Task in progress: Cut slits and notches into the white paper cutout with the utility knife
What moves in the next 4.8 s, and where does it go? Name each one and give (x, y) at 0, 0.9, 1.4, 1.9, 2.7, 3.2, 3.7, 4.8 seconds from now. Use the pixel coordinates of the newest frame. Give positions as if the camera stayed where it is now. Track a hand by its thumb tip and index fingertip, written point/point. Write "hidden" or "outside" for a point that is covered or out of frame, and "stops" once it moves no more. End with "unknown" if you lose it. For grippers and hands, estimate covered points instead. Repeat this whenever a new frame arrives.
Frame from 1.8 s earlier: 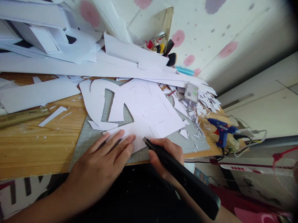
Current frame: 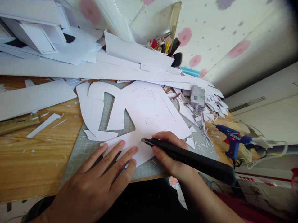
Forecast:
black utility knife: (189, 158) (196, 185) (197, 188) (195, 177) (195, 184) (197, 184) (196, 185) (196, 187)
right hand: (155, 147)/(152, 139) (157, 162)/(155, 154) (158, 163)/(158, 156) (155, 156)/(155, 148) (155, 159)/(153, 151) stops

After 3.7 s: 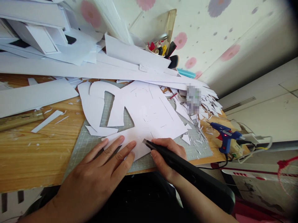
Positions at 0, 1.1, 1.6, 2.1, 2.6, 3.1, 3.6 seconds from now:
black utility knife: (189, 172) (189, 174) (188, 194) (191, 215) (202, 172) (175, 154) (171, 157)
left hand: (124, 170)/(134, 155) (124, 169)/(134, 156) (123, 167)/(135, 153) (121, 167)/(134, 152) (125, 175)/(133, 162) (122, 171)/(131, 164) (119, 168)/(129, 160)
right hand: (154, 151)/(152, 144) (154, 151)/(152, 145) (152, 161)/(153, 152) (155, 173)/(156, 164) (166, 156)/(167, 145) (144, 149)/(143, 145) (141, 149)/(141, 151)

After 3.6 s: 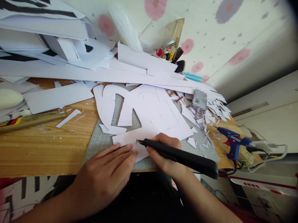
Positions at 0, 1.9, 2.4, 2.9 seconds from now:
black utility knife: (178, 155) (221, 166) (194, 145) (211, 158)
white paper cutout with pen marks: (147, 116) hidden hidden (127, 142)
right hand: (149, 147)/(148, 149) (181, 158)/(176, 143) (202, 134)/(191, 125) outside/(155, 211)

